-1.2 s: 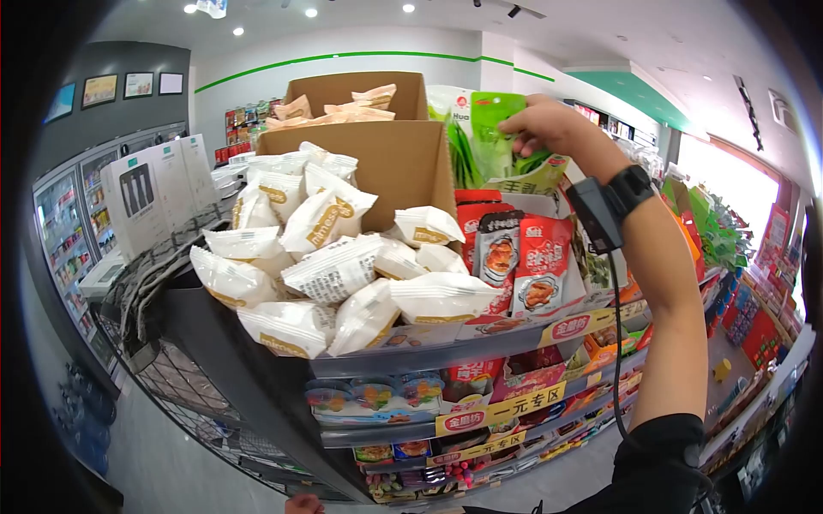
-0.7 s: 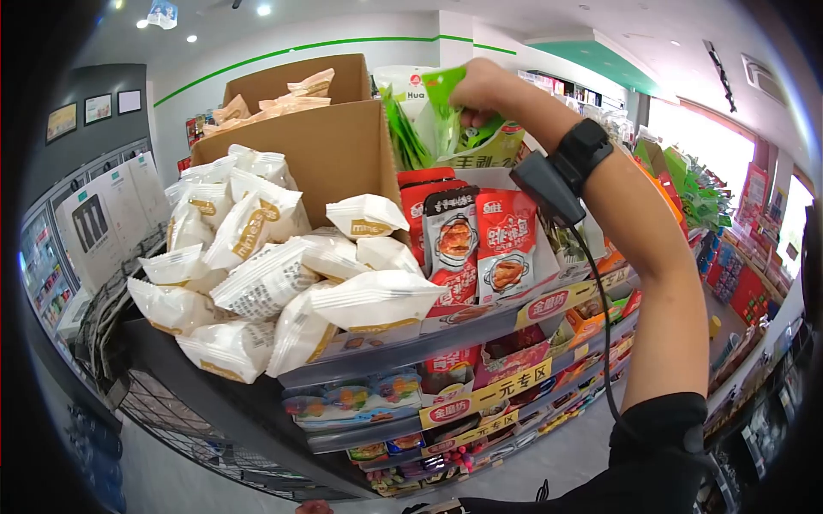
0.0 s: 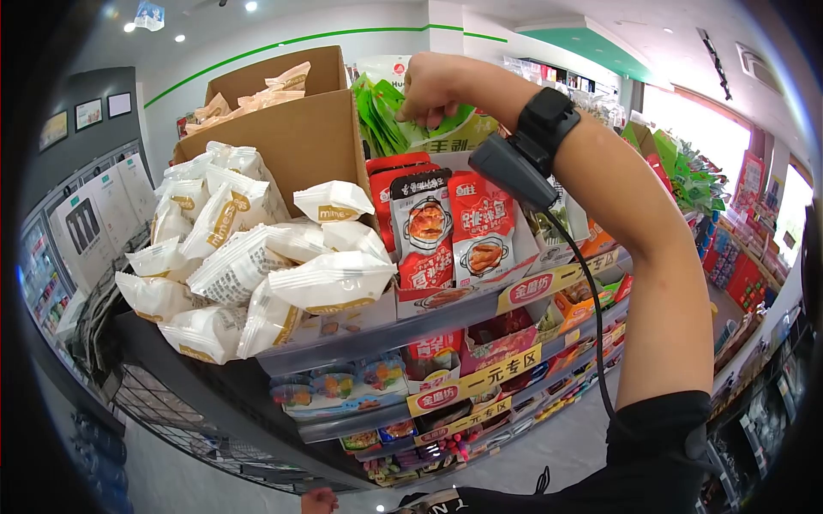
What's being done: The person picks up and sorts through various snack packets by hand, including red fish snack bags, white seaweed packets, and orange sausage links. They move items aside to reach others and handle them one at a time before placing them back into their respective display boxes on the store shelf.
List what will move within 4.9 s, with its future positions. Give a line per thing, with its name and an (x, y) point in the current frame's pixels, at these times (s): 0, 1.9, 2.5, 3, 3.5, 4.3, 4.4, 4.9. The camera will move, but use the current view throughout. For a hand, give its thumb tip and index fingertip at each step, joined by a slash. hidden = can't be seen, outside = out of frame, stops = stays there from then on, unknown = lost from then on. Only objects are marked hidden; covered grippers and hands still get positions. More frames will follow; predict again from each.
green snack packet: (409, 120) (389, 112) hidden hidden hidden hidden hidden hidden
left hand: (329, 493)/(330, 490) (363, 504)/(359, 500) (533, 427)/(520, 429) (581, 248)/(573, 244) (588, 244)/(578, 240) (498, 287)/(482, 283) (498, 288)/(485, 285) (532, 275)/(537, 260)
right hand: (404, 120)/(419, 114) (561, 25)/(565, 22) (697, 298)/(705, 300) (702, 349)/(704, 351) (689, 362)/(688, 370) (613, 374)/(615, 379) (610, 378)/(611, 382) (601, 385)/(602, 388)

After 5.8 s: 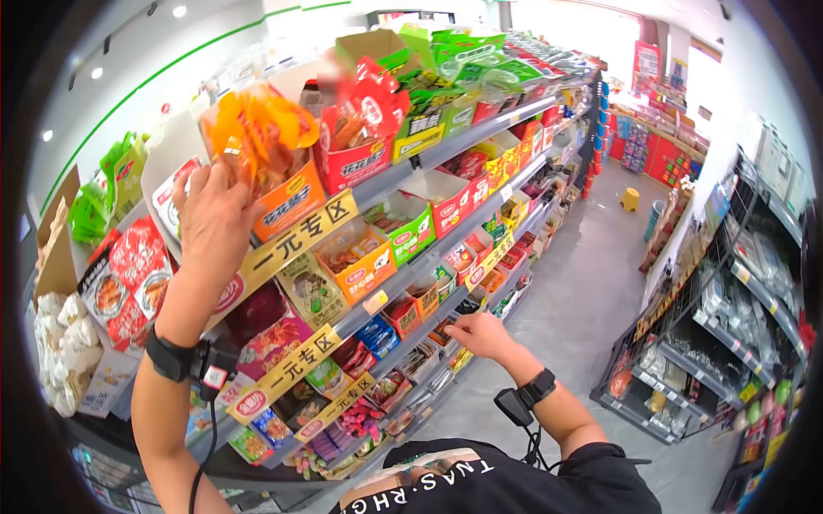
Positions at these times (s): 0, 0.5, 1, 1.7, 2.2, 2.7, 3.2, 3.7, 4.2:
red-topped sausage packet: hidden hidden (351, 115) (351, 115) (346, 121) (348, 120) (349, 118) (338, 108) (327, 57)
left hand: (253, 209)/(245, 189) (248, 222)/(238, 202) (382, 74)/(354, 63) (341, 85)/(330, 74) (328, 104)/(321, 102) (312, 77)/(308, 78) (297, 80)/(287, 76) (305, 41)/(288, 45) outside/(314, 2)
right hand: (448, 331)/(457, 334) (423, 321)/(436, 323) (450, 283)/(455, 283) (474, 172)/(468, 163) (387, 96)/(390, 84) (374, 97)/(364, 78) (381, 83)/(375, 68) (368, 64)/(369, 57) (360, 13)/(353, 7)

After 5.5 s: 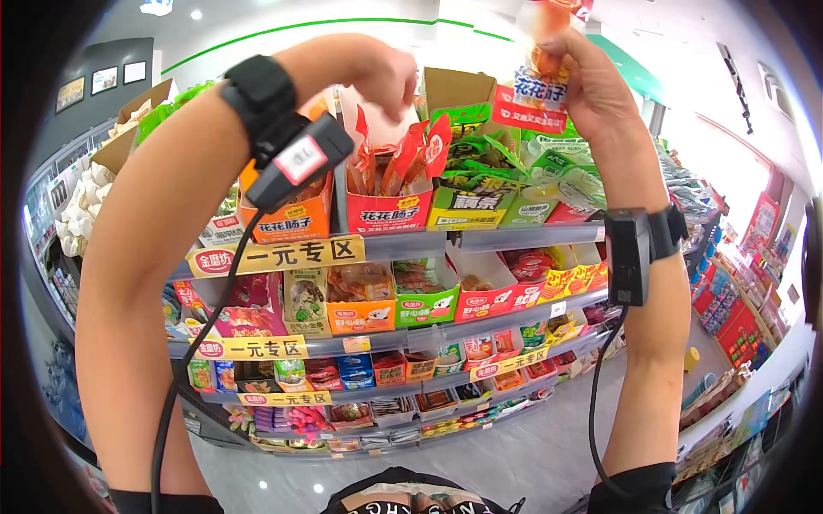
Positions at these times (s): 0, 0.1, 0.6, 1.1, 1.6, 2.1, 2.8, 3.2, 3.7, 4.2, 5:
red-topped sausage packet: (543, 67) (551, 72) (590, 94) (558, 79) (515, 40) (536, 79) (502, 98) (581, 105) (567, 115) (545, 117) (534, 136)
red and black fish snack bag: hidden hidden hidden (375, 57) (452, 26) (501, 53) (493, 73) (570, 64) (554, 73) (534, 80) (516, 100)
bunch of red sausage packets: (401, 161) (401, 161) (401, 161) (401, 161) (401, 161) (401, 161) (401, 161) (401, 161) (397, 168) (378, 159) (397, 158)
left hand: (395, 120)/(393, 102) (380, 157)/(376, 134) (375, 177)/(383, 160) (346, 35)/(345, 30) outside (521, 9)/(525, 19) outside/(508, 5) (435, 130)/(386, 104) (464, 152)/(398, 141) (387, 108)/(379, 116) (404, 129)/(402, 112)
right hand: (546, 38)/(544, 34) (554, 46)/(554, 52) (599, 91)/(599, 88) (554, 71)/(551, 61) (526, 42)/(507, 20) (550, 71)/(525, 47) (530, 69)/(504, 47) (599, 80)/(583, 69) (584, 96)/(571, 78) (560, 103)/(545, 77) (544, 124)/(531, 104)

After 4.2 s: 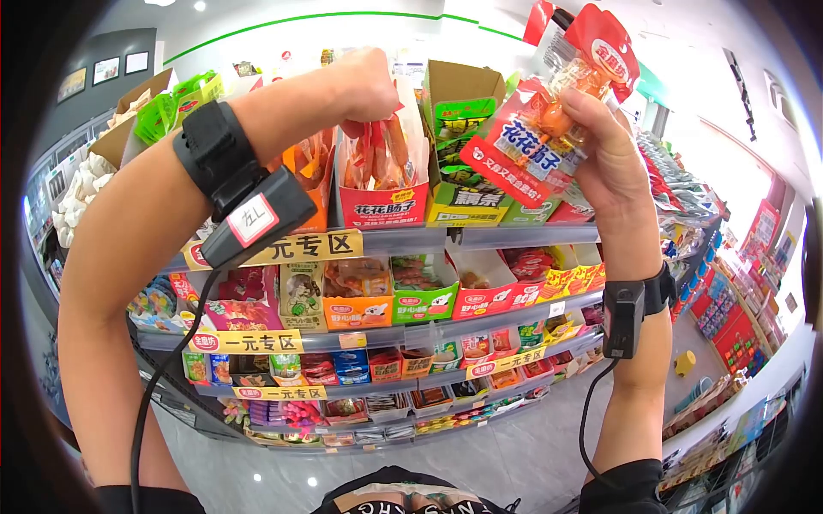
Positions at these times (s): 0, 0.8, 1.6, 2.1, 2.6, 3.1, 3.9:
red-topped sausage packet: (553, 113) (542, 133) (576, 165) (490, 361) (477, 418) (491, 413) (568, 421)
red and black fish snack bag: (543, 75) (524, 94) (573, 106) (473, 349) (466, 404) (479, 402) hidden
bunch of red sausage packets: (378, 152) (401, 152) (456, 69) (447, 358) (445, 422) (462, 413) (545, 410)
red-topped sausage packet: hidden hidden (390, 167) (390, 167) (390, 167) (390, 167) (368, 170)
left hand: (389, 100)/(381, 108) (406, 122)/(405, 104) outside (462, 314)/(469, 302) (459, 363)/(458, 357) (481, 354)/(465, 339) (402, 183)/(383, 162)
right hand: (570, 99)/(554, 73) (553, 120)/(539, 99) (600, 149)/(579, 115) (493, 373)/(479, 332) (488, 420)/(458, 393) (497, 413)/(470, 380) (583, 420)/(560, 393)

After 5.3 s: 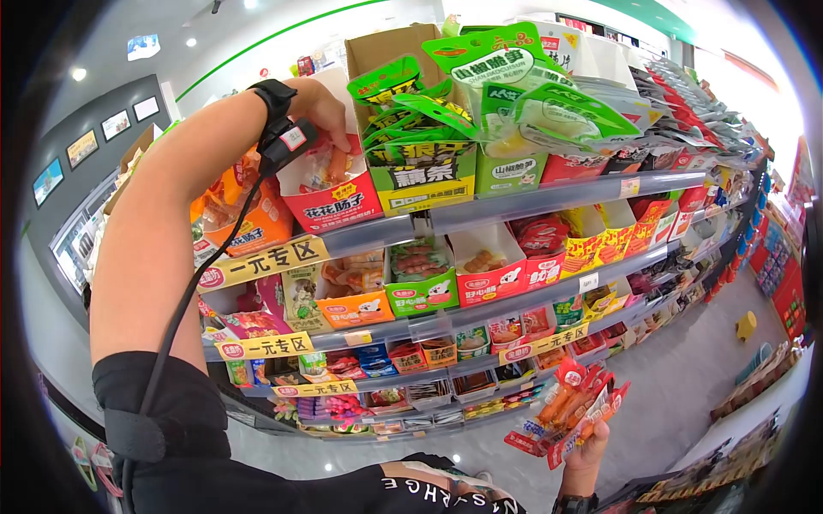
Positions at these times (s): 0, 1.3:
red-topped sausage packet: (589, 424) (594, 390)
bunch of red sausage packets: (557, 409) (544, 375)
red-topped sausage packet: (329, 164) (303, 171)
left hand: (346, 151)/(332, 154) (302, 201)/(317, 107)
right hand: (600, 424)/(587, 392) (597, 407)/(592, 344)

